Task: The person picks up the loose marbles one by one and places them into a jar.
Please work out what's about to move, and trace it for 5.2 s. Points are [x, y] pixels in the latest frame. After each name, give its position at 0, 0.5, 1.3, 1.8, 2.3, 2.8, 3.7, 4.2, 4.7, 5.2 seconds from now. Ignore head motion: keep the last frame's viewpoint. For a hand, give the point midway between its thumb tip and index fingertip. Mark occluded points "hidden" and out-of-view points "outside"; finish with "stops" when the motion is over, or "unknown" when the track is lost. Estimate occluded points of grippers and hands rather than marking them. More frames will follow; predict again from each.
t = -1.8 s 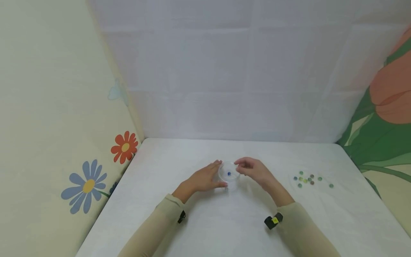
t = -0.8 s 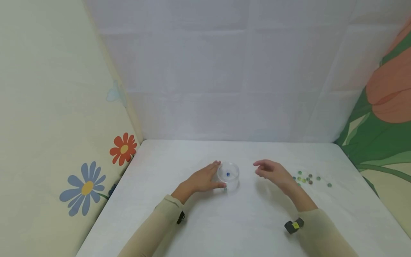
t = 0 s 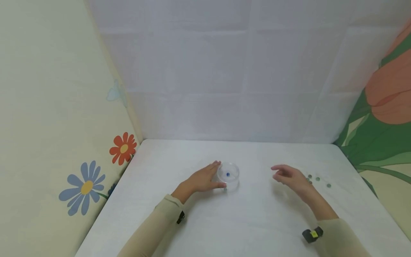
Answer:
teal glass marble: [329, 186] [329, 186] [329, 186] [329, 186] [329, 186] [329, 186] [329, 186] [329, 186] [325, 183] [317, 178]
right hand: [264, 171] [277, 174] [292, 177] [304, 178] [317, 180] [323, 182] [324, 187] [323, 187] [319, 182] [310, 178]

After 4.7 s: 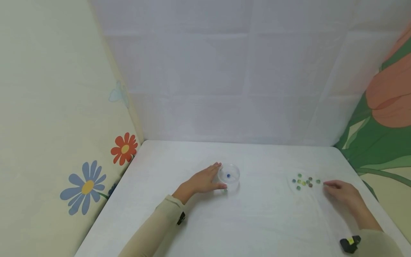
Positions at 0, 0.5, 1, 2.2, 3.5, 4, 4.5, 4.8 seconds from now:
teal glass marble: [326, 185] [317, 180] [310, 177] [291, 173] [270, 170] [261, 169] [254, 168] [248, 167]
right hand: [320, 185] [311, 180] [302, 177] [282, 172] [261, 169] [253, 169] [246, 168] [240, 167]

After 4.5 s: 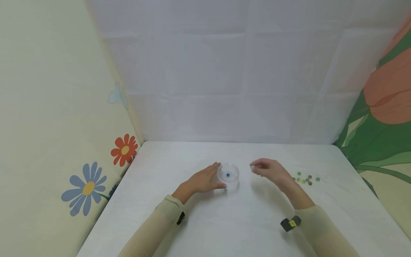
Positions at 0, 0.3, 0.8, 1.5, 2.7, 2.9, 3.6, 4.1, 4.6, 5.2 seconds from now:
teal glass marble: [252, 167] [247, 166] [240, 167] [234, 170] hidden hidden hidden hidden hidden [222, 176]
right hand: [244, 167] [239, 167] [232, 168] [226, 171] [235, 169] [238, 168] [252, 169] [264, 169] [284, 171] [301, 172]

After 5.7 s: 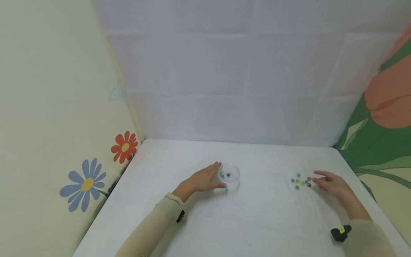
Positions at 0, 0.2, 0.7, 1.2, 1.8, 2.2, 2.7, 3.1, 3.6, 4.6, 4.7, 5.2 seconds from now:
green glass marble: [317, 180] [317, 180] [317, 180] [318, 180] [318, 181] [316, 179] [313, 177] [308, 174] [301, 171] [282, 169] [280, 169] [270, 168]
right hand: [308, 175] [309, 176] [309, 178] [312, 182] [312, 182] [311, 180] [306, 176] [301, 173] [293, 170] [274, 168] [272, 168] [262, 167]

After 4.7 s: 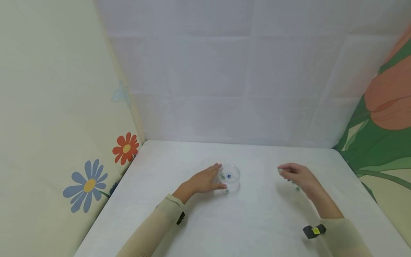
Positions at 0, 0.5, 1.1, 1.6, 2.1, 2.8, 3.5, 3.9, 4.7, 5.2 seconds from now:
green glass marble: [280, 170] [270, 169] [259, 167] [249, 167] [241, 168] [236, 170] hidden hidden hidden hidden
right hand: [272, 169] [262, 168] [251, 167] [242, 167] [234, 169] [228, 171] [227, 170] [231, 169] [247, 169] [259, 170]

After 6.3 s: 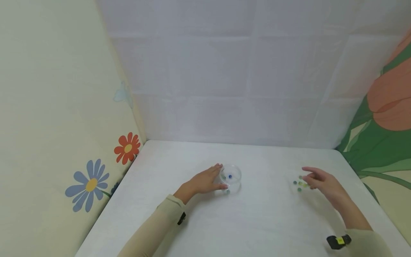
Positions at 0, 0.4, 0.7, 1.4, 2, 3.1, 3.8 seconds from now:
right hand: [295, 172] [301, 173] [305, 175] [310, 179] [309, 180] stops

